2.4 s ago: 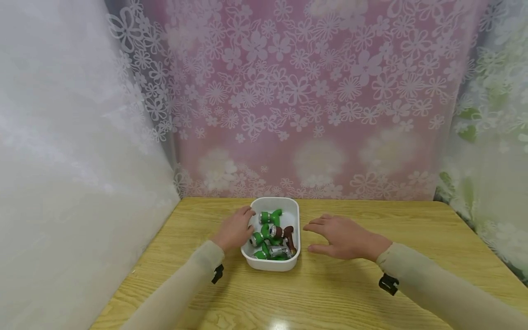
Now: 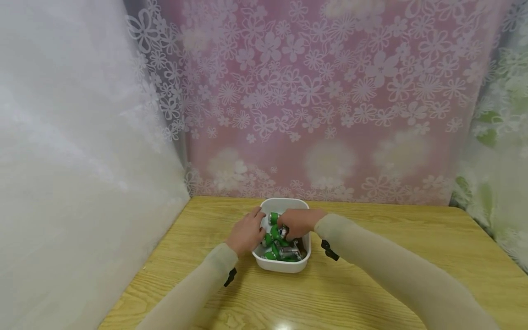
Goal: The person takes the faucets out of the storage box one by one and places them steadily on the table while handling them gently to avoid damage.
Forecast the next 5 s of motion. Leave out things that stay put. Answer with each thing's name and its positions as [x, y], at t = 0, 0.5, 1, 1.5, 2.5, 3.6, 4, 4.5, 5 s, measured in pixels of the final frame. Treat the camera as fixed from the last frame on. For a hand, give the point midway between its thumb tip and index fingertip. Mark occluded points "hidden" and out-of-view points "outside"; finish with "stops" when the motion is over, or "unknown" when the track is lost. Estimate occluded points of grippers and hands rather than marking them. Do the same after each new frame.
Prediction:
brown faucet: [291, 237] [294, 235] [292, 227] [292, 221] [323, 219] [326, 234] stops
right hand: [287, 236] [288, 233] [287, 224] [287, 219] [317, 217] [320, 231] [321, 233] stops

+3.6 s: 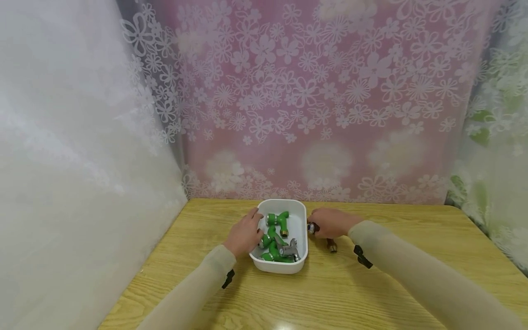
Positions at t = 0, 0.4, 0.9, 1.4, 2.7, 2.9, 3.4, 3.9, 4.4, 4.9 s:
right hand: [317, 231] [317, 234] [319, 233] [321, 233] [321, 233] [321, 233] [320, 228] [307, 220] [293, 216] [285, 216]

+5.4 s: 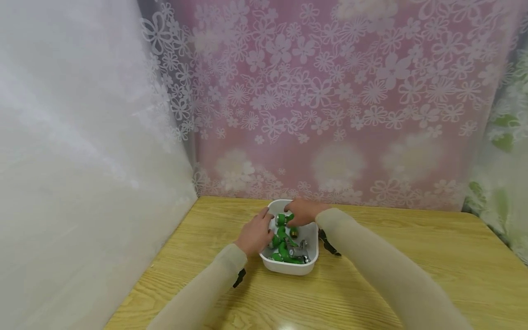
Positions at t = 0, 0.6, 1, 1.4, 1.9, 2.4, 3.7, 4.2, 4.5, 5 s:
green faucet: [287, 220] [287, 221] [286, 222] [288, 222] [289, 219] [290, 218] [312, 223] [329, 228] [341, 228] [356, 231]
right hand: [291, 219] [288, 221] [289, 223] [293, 223] [293, 220] [292, 219] [311, 223] [326, 227] [337, 227] [352, 231]

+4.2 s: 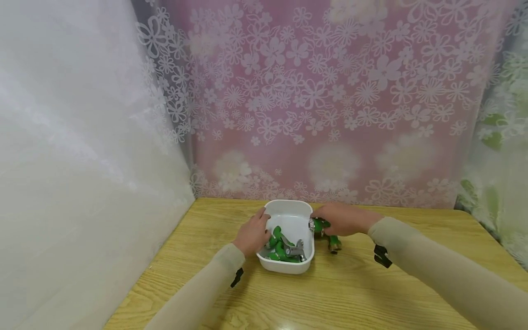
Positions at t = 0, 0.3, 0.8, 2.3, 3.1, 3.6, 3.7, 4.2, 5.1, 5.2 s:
green faucet: [324, 226] [339, 226] [356, 230] [358, 233] stops
right hand: [321, 226] [333, 226] [347, 230] [348, 232] [347, 231] [341, 226] [338, 225] [318, 228] [294, 240] [293, 243]

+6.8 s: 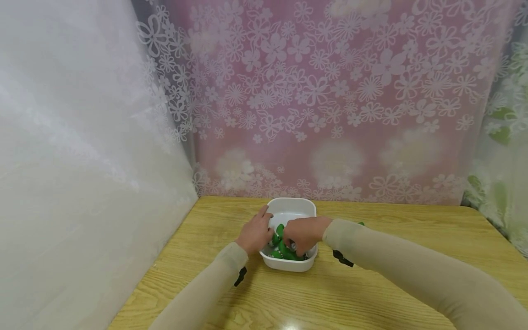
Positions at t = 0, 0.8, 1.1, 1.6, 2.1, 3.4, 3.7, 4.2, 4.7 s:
silver faucet: [295, 247] [300, 239] [305, 233] [324, 225] [346, 224] [384, 237] stops
right hand: [301, 251] [303, 240] [306, 233] [324, 224] [348, 222] [387, 235] [386, 235] [381, 235] [382, 239]

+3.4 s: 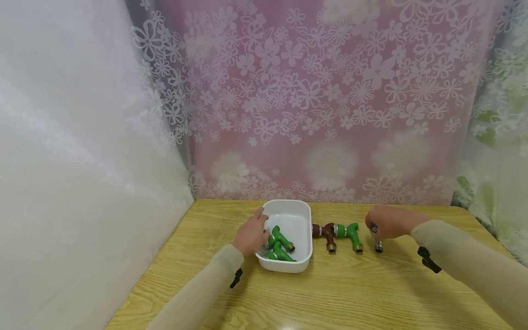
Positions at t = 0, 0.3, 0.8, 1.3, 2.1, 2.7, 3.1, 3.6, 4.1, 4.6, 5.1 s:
right hand: [379, 235] [379, 235] [374, 235] [375, 238] [378, 239] [375, 239] [373, 238] [372, 237] [367, 232] [344, 226] [314, 223]

